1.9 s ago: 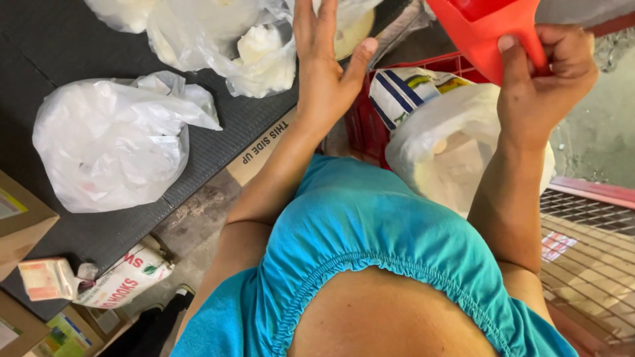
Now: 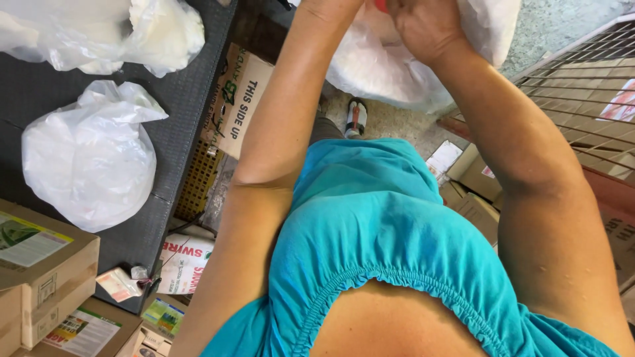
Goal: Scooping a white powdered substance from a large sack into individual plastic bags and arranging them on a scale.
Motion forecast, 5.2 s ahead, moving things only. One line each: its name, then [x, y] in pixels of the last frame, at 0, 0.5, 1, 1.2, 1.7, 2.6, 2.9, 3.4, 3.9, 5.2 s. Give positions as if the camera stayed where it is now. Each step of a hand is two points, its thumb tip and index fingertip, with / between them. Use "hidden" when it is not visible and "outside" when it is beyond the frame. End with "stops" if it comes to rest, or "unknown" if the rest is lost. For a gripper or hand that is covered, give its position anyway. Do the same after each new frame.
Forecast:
red plastic scoop: hidden hidden [412, 19] [386, 15] [387, 20] [411, 37] [400, 31] [398, 50] [400, 76] outside

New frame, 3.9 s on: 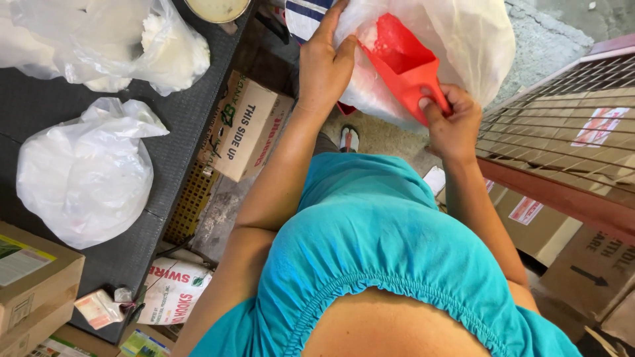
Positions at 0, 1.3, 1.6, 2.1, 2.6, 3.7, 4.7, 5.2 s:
red plastic scoop: [405, 63] outside outside outside outside outside outside outside
left hand: [352, 36]/outside outside outside outside outside outside outside outside
right hand: [426, 102]/[427, 93] outside outside outside outside outside outside outside

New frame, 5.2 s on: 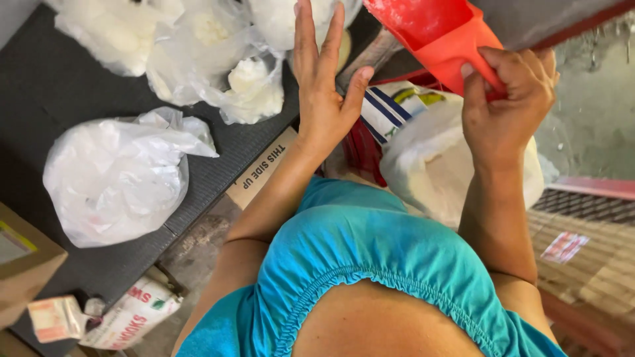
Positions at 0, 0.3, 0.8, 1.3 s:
red plastic scoop: [442, 38] [525, 95] [482, 164] [511, 121]
left hand: [368, 65]/[336, 20] [436, 102]/[434, 53] [477, 101]/[508, 78] [435, 97]/[478, 69]
right hand: [475, 77]/[478, 62] [547, 142]/[553, 145] [497, 188]/[498, 182] [510, 143]/[526, 131]

